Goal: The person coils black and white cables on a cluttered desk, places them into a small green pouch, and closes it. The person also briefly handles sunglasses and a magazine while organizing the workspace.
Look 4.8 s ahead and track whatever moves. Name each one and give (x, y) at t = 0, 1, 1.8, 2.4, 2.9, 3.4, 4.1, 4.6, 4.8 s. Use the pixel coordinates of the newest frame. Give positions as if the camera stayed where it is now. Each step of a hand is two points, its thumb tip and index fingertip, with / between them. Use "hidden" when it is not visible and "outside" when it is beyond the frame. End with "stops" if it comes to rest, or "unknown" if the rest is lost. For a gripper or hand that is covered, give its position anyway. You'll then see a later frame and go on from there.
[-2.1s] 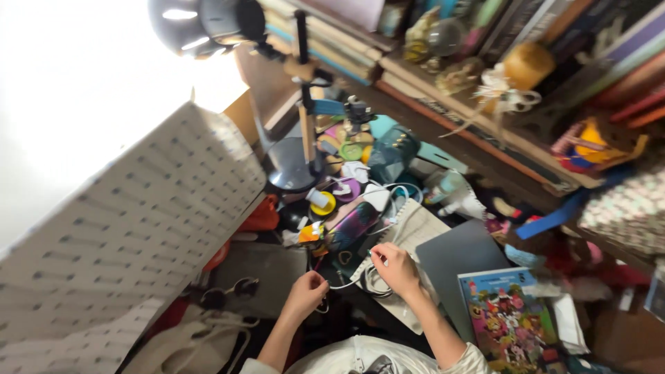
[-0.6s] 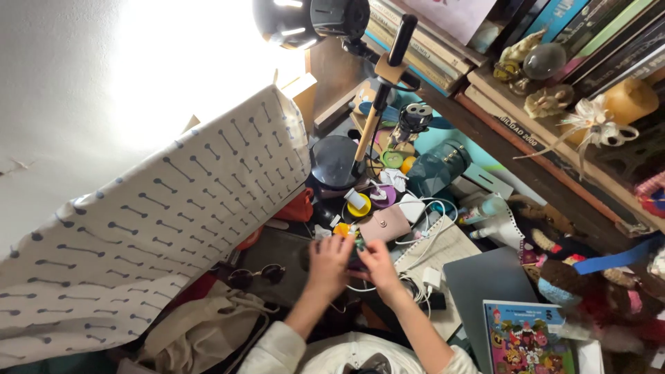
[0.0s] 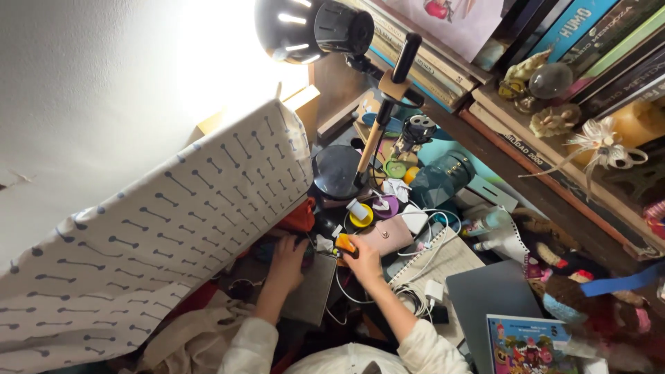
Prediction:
long white cable: (359, 301) (359, 301) (359, 301) (359, 301) (359, 301) (359, 301) (359, 301) (411, 235) (415, 234)
small orange packet: (346, 244) (301, 231) stops
pink wallet: (388, 236) (383, 235) (324, 278) stops
large white power adapter: (414, 218) (414, 218) (414, 218) (414, 218) (413, 217) (410, 217) (402, 288) (422, 294) (414, 277)
left hand: (297, 270)/(307, 240) (312, 250)/(315, 237) (317, 292)/(313, 288) (311, 292)/(295, 276) (310, 297)/(297, 282) (316, 296)/(299, 279) (398, 289)/(397, 278) (410, 297)/(417, 286) (394, 287)/(400, 270)
right hand: (343, 253)/(347, 235) (363, 251)/(402, 219) (338, 268)/(345, 254) (405, 232)/(413, 240) (395, 225)/(430, 222) (390, 225)/(423, 222) (400, 307)/(391, 284) (419, 306)/(421, 317) (430, 308)/(426, 313)

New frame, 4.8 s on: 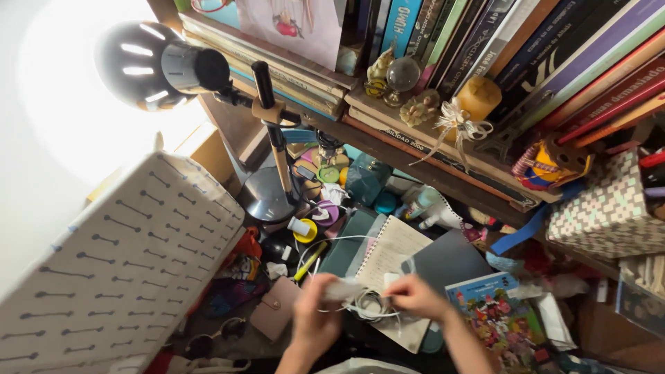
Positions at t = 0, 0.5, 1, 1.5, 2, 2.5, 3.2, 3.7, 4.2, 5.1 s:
long white cable: (353, 237) (391, 213) (389, 228) (389, 228) (389, 228) (380, 226) (397, 231) (382, 262) (396, 294) outside
large white power adapter: (343, 290) (322, 285) (367, 312) (366, 325) (375, 261) stops
left hand: (338, 300)/(337, 283) (314, 280)/(309, 265) (351, 297)/(363, 285) (354, 301)/(365, 287) (343, 334)/(345, 333) (344, 316)/(350, 313) (358, 295)/(349, 268) (305, 245)/(305, 251) (274, 212)/(285, 230) (337, 213)/(358, 214)
right hand: (385, 303)/(382, 310) (396, 267)/(400, 243) (373, 301)/(360, 294) (368, 326)/(361, 293) (378, 260)/(381, 254) (409, 263)/(414, 264) (418, 237)/(413, 242) (441, 231)/(434, 243) (489, 267)/(479, 272) (445, 313)/(443, 313)

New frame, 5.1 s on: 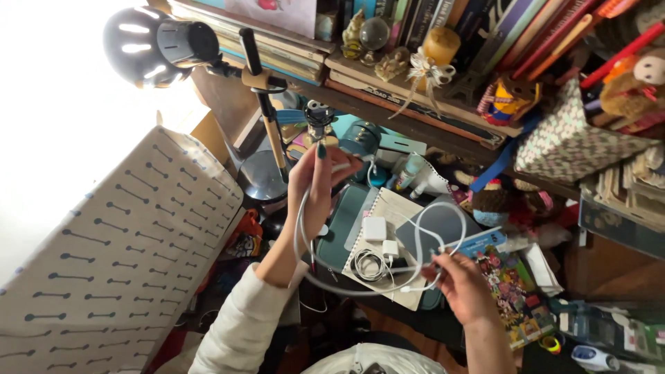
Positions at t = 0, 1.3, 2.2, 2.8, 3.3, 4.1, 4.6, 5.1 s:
long white cable: (379, 289) (441, 321) outside outside outside outside outside outside
left hand: (327, 154)/(347, 159) (365, 330)/(374, 335) (420, 367)/(419, 368) (352, 346)/(364, 346) (421, 340)/(431, 348) (349, 331)/(348, 348) (372, 308)/(408, 318) (335, 362)/outside
right hand: (438, 258)/(435, 259) (500, 286)/(482, 278) (407, 352)/(411, 325) outside outside (401, 320)/(405, 333) (391, 368)/(387, 371) outside

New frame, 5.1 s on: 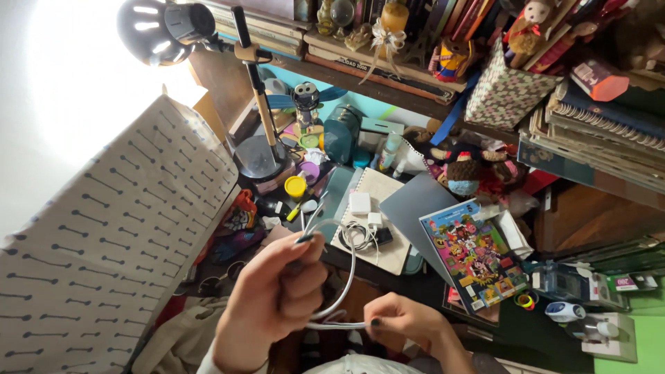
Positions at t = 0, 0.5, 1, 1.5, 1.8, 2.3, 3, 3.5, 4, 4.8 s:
long white cable: (341, 295) (367, 266) (352, 265) (336, 271) (350, 277) (352, 267) (335, 260) (360, 279) (359, 277) (362, 264)
left hand: (306, 242)/(302, 263) (350, 248)/(367, 257) (353, 239)/(355, 258) (324, 248)/(340, 208) (343, 269)/(363, 302) (357, 246)/(379, 261) (310, 220)/(304, 253) (351, 261)/(362, 274) (378, 284)/(369, 280) (366, 264)/(362, 270)
right hand: (370, 322)/(374, 338) (391, 242)/(384, 245) (354, 276)/(357, 262) (363, 296)/(363, 319) (387, 274)/(379, 272) (362, 294)/(353, 274) (347, 310)/(350, 308) (386, 276)/(380, 288) (389, 269)/(383, 280) (386, 279)/(371, 272)

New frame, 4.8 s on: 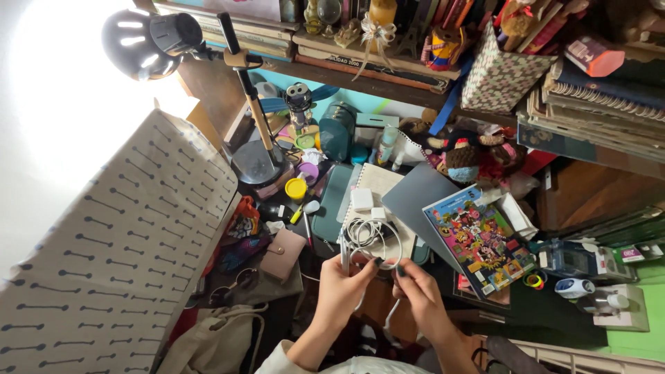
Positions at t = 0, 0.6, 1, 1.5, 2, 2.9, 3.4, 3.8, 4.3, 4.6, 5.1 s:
long white cable: (372, 260) (374, 258) (366, 254) (360, 264) (377, 272) (402, 286) (436, 277) (446, 301) (465, 301) (474, 263) (450, 289)
left hand: (376, 260)/(373, 267) (380, 260)/(375, 257) (369, 258)/(367, 263) (367, 257)/(354, 263) (392, 291)/(382, 296) (398, 310)/(383, 315) (416, 303)/(403, 309) (442, 296)/(436, 317) (486, 288)/(460, 293) (487, 242)/(517, 248) (445, 298)/(455, 320)
right hand: (398, 273)/(382, 267) (393, 270)/(374, 270) (402, 252)/(387, 245) (392, 272)/(381, 253) (393, 271)/(389, 263) (452, 262)/(454, 261) (432, 299)/(426, 285) (529, 312)/(519, 307) (481, 309)/(480, 281) (504, 287)/(487, 262) (478, 295)/(478, 300)

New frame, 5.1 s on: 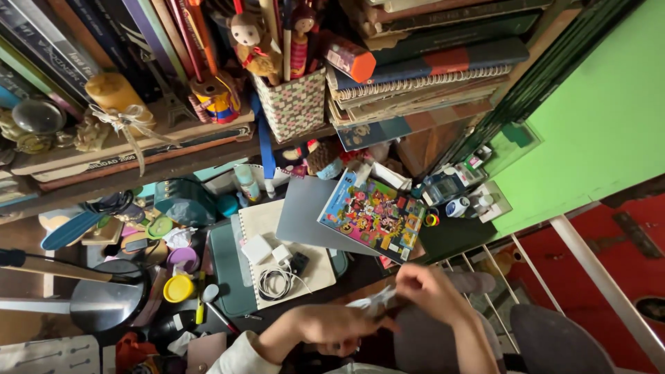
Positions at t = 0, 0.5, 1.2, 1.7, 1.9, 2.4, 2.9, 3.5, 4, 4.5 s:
long white cable: (374, 304) (326, 283) (298, 296) (284, 294) (288, 299) (290, 296) (288, 293) (285, 306) (276, 292) (289, 302)
left hand: (374, 323)/(392, 333) (337, 257)/(337, 222) (323, 315)/(325, 292) (273, 271)/(290, 239) (283, 276)/(303, 287) (264, 273)/(273, 297) (269, 279)/(272, 295) (275, 297)/(294, 279) (265, 274)/(281, 259) (270, 281)/(264, 309)
right hand: (398, 290)/(400, 295) (344, 327)/(346, 338) (330, 300)/(336, 303) (307, 322)/(312, 334) (307, 304)/(289, 287) (289, 274)/(294, 278) (283, 269)/(273, 285) (318, 267)/(320, 274) (288, 308)/(278, 307) (285, 289)/(279, 283)

